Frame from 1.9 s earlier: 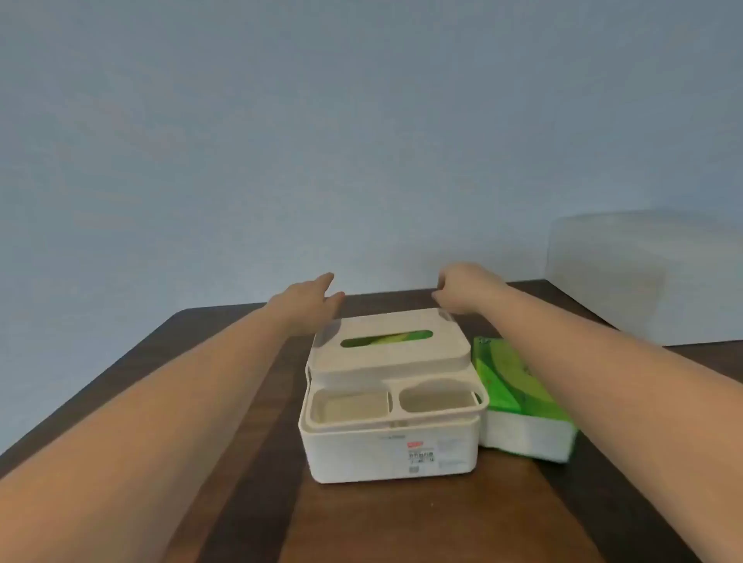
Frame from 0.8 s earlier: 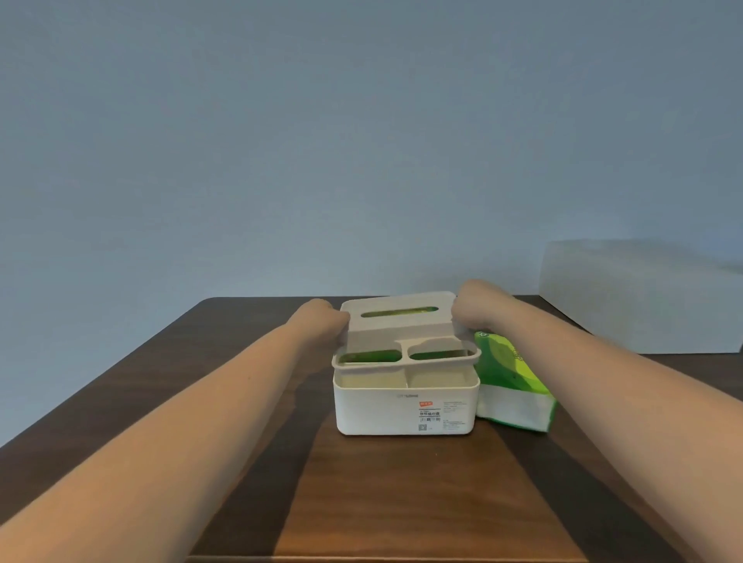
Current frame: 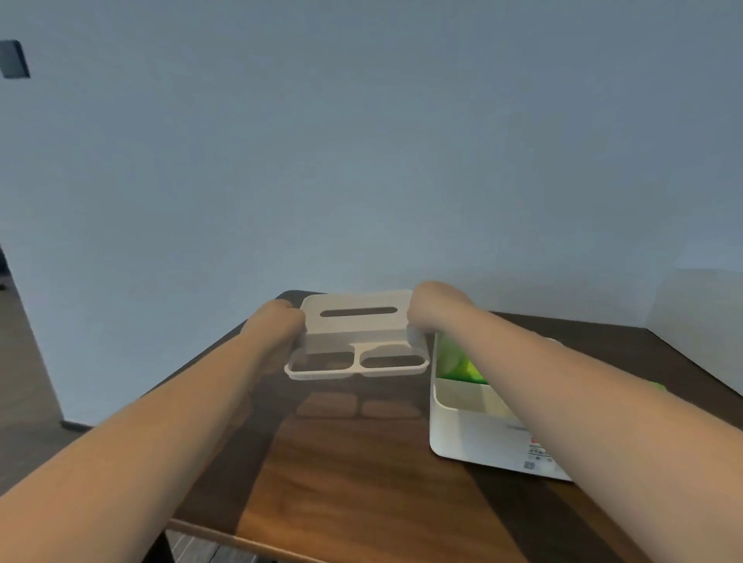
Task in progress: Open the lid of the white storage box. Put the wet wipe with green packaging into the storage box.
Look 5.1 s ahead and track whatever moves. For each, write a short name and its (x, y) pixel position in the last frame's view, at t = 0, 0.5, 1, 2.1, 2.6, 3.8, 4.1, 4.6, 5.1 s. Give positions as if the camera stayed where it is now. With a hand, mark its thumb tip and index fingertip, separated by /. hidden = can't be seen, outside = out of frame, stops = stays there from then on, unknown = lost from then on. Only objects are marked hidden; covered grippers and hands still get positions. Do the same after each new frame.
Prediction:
white slotted box lid: (358, 334) (317, 369) (324, 375) stops
flat crumpled green wipes pack: (466, 367) (466, 367) (466, 367) (508, 356) (520, 324) (442, 336) (429, 337) stops
full green wipes pack: (658, 387) (658, 387) (658, 387) (642, 441) (641, 431) (521, 341) (516, 349) (512, 364) (515, 354)
left hand: (292, 327)/(297, 330) (264, 356)/(264, 363) (275, 336)/(269, 339) (479, 353)/(468, 323) (457, 305)/(456, 304) (416, 323)/(407, 333) (401, 319)/(391, 315) (377, 316)/(368, 308) (297, 327)/(287, 323)
right hand: (417, 344)/(426, 330) (376, 374)/(379, 358) (384, 350)/(383, 356) (583, 392)/(606, 366) (583, 389)/(606, 362) (501, 349)/(463, 294) (503, 364)/(446, 305) (466, 358)/(447, 330) (379, 323)/(380, 315)

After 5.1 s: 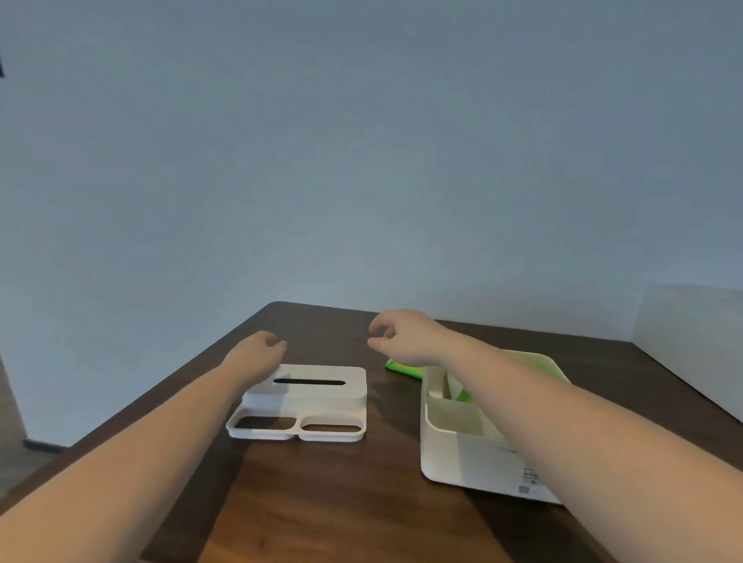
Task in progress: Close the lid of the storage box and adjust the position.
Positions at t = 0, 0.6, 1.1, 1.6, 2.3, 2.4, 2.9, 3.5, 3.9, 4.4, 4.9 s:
white slotted box lid: (302, 402) (298, 399) (334, 350) (493, 358) (514, 387) (514, 386) (516, 387) (507, 389) stops
full green wipes pack: (493, 381) (493, 381) (493, 381) (493, 381) (493, 381) (493, 381) (493, 381) (493, 381) (493, 381) (493, 381) (508, 374)
left hand: (282, 342)/(272, 337) (254, 370)/(247, 366) (273, 336)/(281, 342) (392, 339)/(397, 343) (415, 358)/(422, 358) (415, 357)/(422, 355) (418, 348)/(421, 343) (418, 358)/(432, 338) (419, 351)/(430, 337) (437, 345)/(433, 348) (418, 378)/(438, 398)
right hand: (368, 339)/(369, 329) (354, 377)/(358, 368) (395, 323)/(396, 313) (534, 336)/(543, 339) (558, 380)/(565, 382) (560, 380)/(565, 382) (571, 382)/(576, 383) (559, 376)/(548, 373) (554, 369)/(540, 362) (559, 347)/(555, 360) (540, 361)/(548, 359)

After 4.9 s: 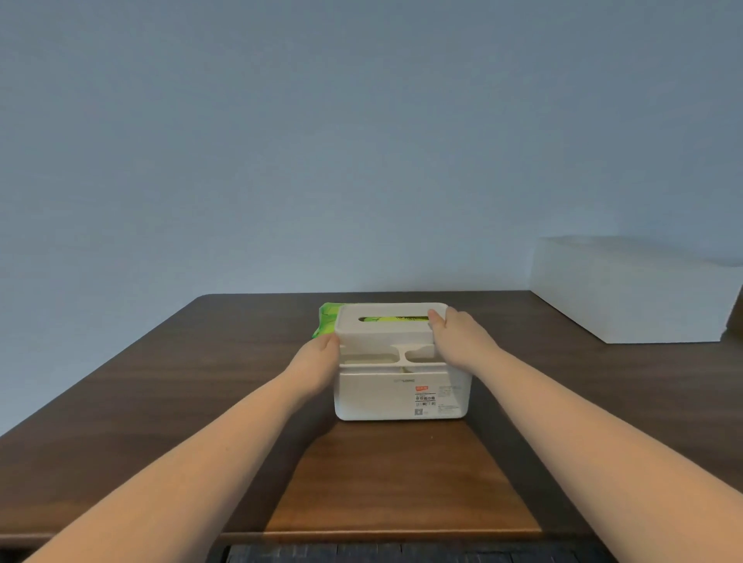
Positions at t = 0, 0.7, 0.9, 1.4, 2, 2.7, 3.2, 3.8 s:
white slotted box lid: (397, 333) (398, 335) (399, 336) (400, 335) (459, 310) (515, 277) (519, 271) (520, 270)
white storage box: (402, 381) (401, 378) (402, 378) (401, 378) (458, 349) (514, 307) (521, 297) (520, 296)
full green wipes pack: (396, 319) (395, 319) (397, 320) (402, 320) (462, 293) (513, 263) stops
left hand: (331, 338)/(351, 353) (337, 352)/(335, 374) (335, 357)/(336, 381) (333, 355)/(329, 381) (398, 324)/(396, 342) (465, 296)/(469, 306) (474, 291)/(480, 294) (472, 288)/(470, 311)
right hand: (432, 308)/(444, 308) (458, 304)/(456, 314) (456, 327)/(457, 357) (479, 373)/(469, 384) (524, 340)/(522, 341) (567, 301)/(562, 306) (564, 285)/(565, 292) (578, 298)/(573, 304)

